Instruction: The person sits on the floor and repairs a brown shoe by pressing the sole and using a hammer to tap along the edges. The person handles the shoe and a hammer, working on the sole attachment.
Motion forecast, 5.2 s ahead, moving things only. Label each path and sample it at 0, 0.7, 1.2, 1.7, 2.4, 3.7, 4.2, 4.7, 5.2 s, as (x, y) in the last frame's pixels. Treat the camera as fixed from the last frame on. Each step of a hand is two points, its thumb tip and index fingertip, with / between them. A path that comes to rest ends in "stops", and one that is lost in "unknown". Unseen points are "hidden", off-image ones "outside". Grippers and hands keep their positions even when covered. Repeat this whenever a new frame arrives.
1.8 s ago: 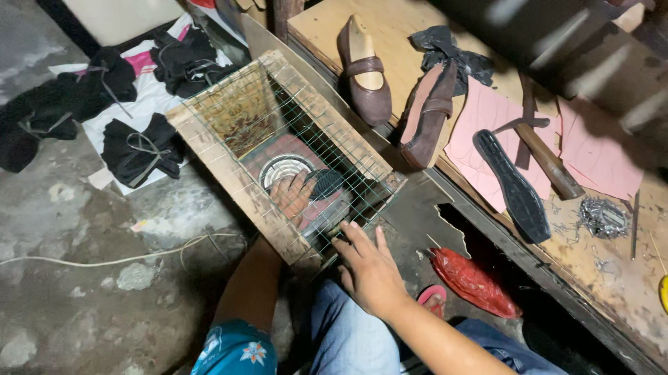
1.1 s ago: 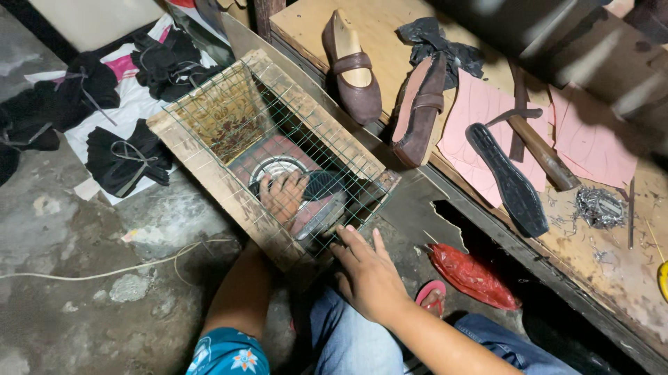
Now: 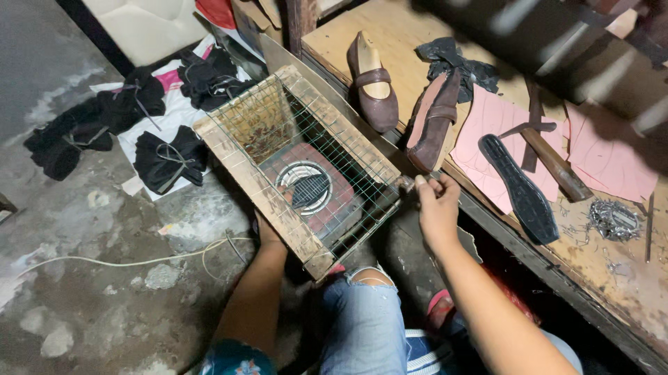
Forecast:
black rubber sole: (299, 195) (212, 359) (246, 285) (272, 345) (239, 368) outside outside outside (288, 351)
black rubber sole: (519, 189) (519, 189) (519, 189) (519, 189) (454, 183) (319, 253) (289, 253) (220, 151) (235, 174)
brown strap shoe on a last: (373, 83) (357, 83) (311, 79) (253, 145) (266, 154) stops
left hand: (305, 196)/(294, 168) (230, 359)/(212, 340) (249, 273)/(251, 256) (272, 325)/(273, 301) (230, 351)/(244, 336) (238, 292)/(252, 283) (229, 274)/(230, 261) (184, 239)/(186, 227) (249, 318)/(260, 315)
right hand: (419, 174)/(439, 170) (347, 133)/(382, 84) (296, 120)/(328, 69) (261, 188)/(273, 139) (393, 192)/(428, 175) (346, 288)/(338, 271) (375, 275)/(336, 284) (223, 190)/(227, 169) (270, 198)/(283, 169)

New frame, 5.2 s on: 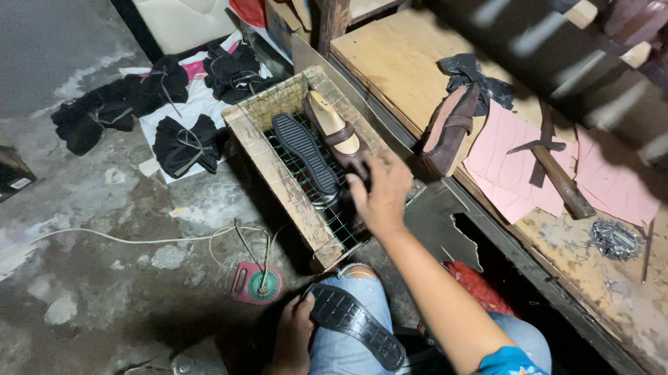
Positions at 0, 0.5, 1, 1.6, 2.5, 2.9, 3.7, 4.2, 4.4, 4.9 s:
black rubber sole: (353, 323) (357, 328) (409, 318) (485, 304) (447, 310) (433, 317) (385, 324) (386, 328) (383, 325) (380, 330)
brown strap shoe with pink underside: (450, 128) (459, 131) (338, 295) (355, 288) (370, 295) (375, 301) (367, 299) (368, 303) (366, 299) (363, 308)
left hand: (309, 291)/(314, 291) (303, 301)/(286, 286) (313, 260)/(322, 244) (354, 288)/(349, 241) (368, 283)/(369, 233) (382, 315)/(375, 250) (403, 334)/(388, 261) (399, 324)/(387, 266) (393, 313)/(385, 261) (385, 311)/(379, 269)
right hand: (349, 176)/(366, 149) (449, 168)/(469, 132) outside/(383, 329) (481, 330)/(471, 303) (486, 294)/(402, 284) (453, 326)/(426, 298) (396, 334)/(381, 311) (398, 337)/(382, 313) (395, 330)/(380, 311) (388, 334)/(376, 322)

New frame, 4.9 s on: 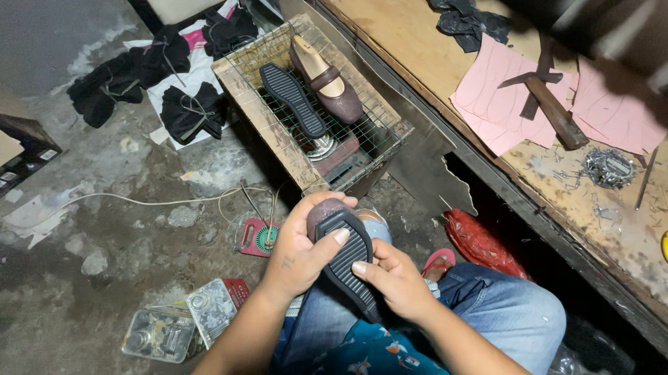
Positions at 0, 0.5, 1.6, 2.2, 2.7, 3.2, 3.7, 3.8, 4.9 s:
black rubber sole: (350, 261) (365, 224) (453, 287) (452, 278) (464, 288) (434, 267) (429, 266) (428, 266) (433, 271)
brown strap shoe with pink underside: (335, 244) (360, 229) (454, 264) (453, 256) (455, 258) (431, 240) (424, 240) (424, 241) (436, 240)
left hand: (342, 235)/(339, 199) (340, 185)/(342, 166) (405, 293)/(415, 256) (405, 282)/(414, 249) (423, 296)/(428, 269) (478, 188)/(480, 208) (460, 192)/(473, 207) (460, 193)/(474, 207) (467, 263)/(475, 211)
right hand: (358, 267)/(349, 258) (395, 274)/(388, 255) (512, 295)/(520, 271) (506, 282)/(518, 260) (506, 282)/(516, 256) (474, 252)/(488, 216) (458, 257)/(468, 234) (457, 257)/(467, 235) (460, 264)/(471, 248)

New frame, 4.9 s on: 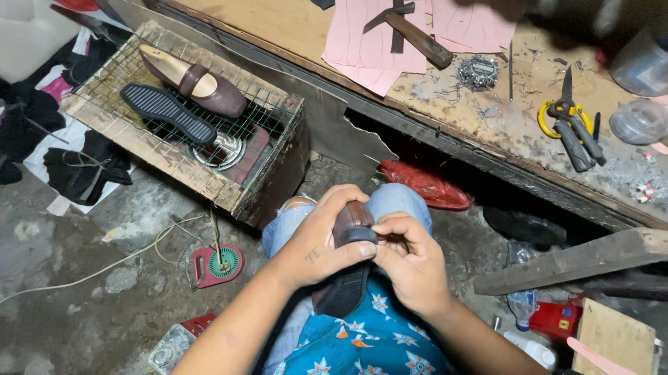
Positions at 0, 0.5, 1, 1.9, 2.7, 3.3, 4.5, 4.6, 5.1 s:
black rubber sole: (349, 271) (354, 232) (351, 244) (347, 244) (332, 245) (335, 249) (352, 239) stops
brown strap shoe with pink underside: (342, 240) (330, 220) (345, 230) (342, 231) (328, 233) (325, 232) (344, 223) stops
left hand: (369, 254)/(363, 200) (340, 227)/(314, 185) (313, 255)/(302, 220) (301, 240)/(305, 224) (291, 243)/(288, 228) (298, 247)/(296, 228) (309, 237)/(308, 227) (310, 236)/(311, 226) (309, 232)/(315, 221)
right hand: (375, 249)/(379, 232) (344, 227)/(332, 207) (315, 261)/(308, 231) (312, 248)/(315, 221) (296, 253)/(296, 229) (312, 265)/(316, 237) (347, 248)/(352, 221) (351, 243)/(356, 227) (347, 250)/(348, 221)

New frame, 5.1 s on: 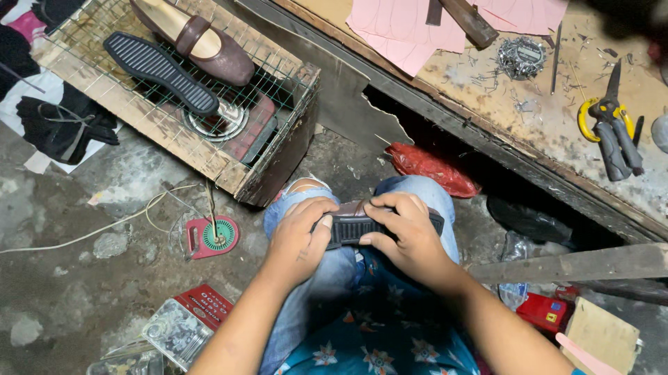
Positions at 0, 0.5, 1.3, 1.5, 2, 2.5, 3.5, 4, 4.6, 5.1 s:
black rubber sole: (372, 229) (371, 234) (368, 237) (367, 236) (365, 237) (365, 242) (378, 250) (386, 254) (387, 260) (379, 255)
brown strap shoe with pink underside: (363, 210) (362, 216) (357, 219) (359, 221) (355, 224) (359, 223) (373, 230) (382, 235) (384, 241) (377, 239)
left hand: (325, 221)/(332, 209) (347, 238)/(334, 216) (342, 237)/(337, 214) (341, 241)/(334, 218) (339, 243)/(331, 225) (338, 241)/(329, 227) (363, 250)/(353, 218) (362, 256)/(355, 224) (366, 269)/(358, 231) (404, 274)/(399, 238)
right hand: (364, 242)/(368, 212) (361, 229)/(368, 221) (358, 237)/(364, 225) (355, 239)/(364, 217) (351, 247)/(351, 235) (377, 246)/(381, 223) (391, 247)/(400, 237) (408, 255)/(417, 238) (404, 258)/(427, 238) (414, 264)/(421, 255)

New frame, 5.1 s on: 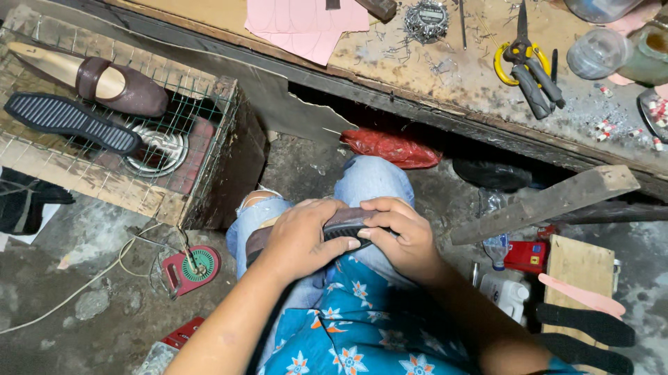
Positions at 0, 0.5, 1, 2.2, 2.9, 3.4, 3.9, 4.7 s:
black rubber sole: (329, 235) (328, 241) (323, 248) (284, 255) (284, 256) (285, 249) stops
brown strap shoe with pink underside: (324, 221) (321, 228) (315, 234) (281, 233) (283, 233) (289, 233) (296, 234) (294, 234)
left hand: (355, 247)/(345, 214) (354, 248)/(345, 215) (357, 251)/(346, 217) (256, 261)/(215, 230) (298, 255)/(290, 241) (302, 248)/(298, 237) (306, 255)/(305, 224) (318, 244)/(306, 234)
right hand: (366, 235)/(370, 225) (374, 241)/(382, 218) (374, 237)/(386, 218) (344, 252)/(322, 219) (315, 251)/(316, 241) (315, 247)/(317, 230) (334, 252)/(337, 232) (335, 251)/(339, 228)

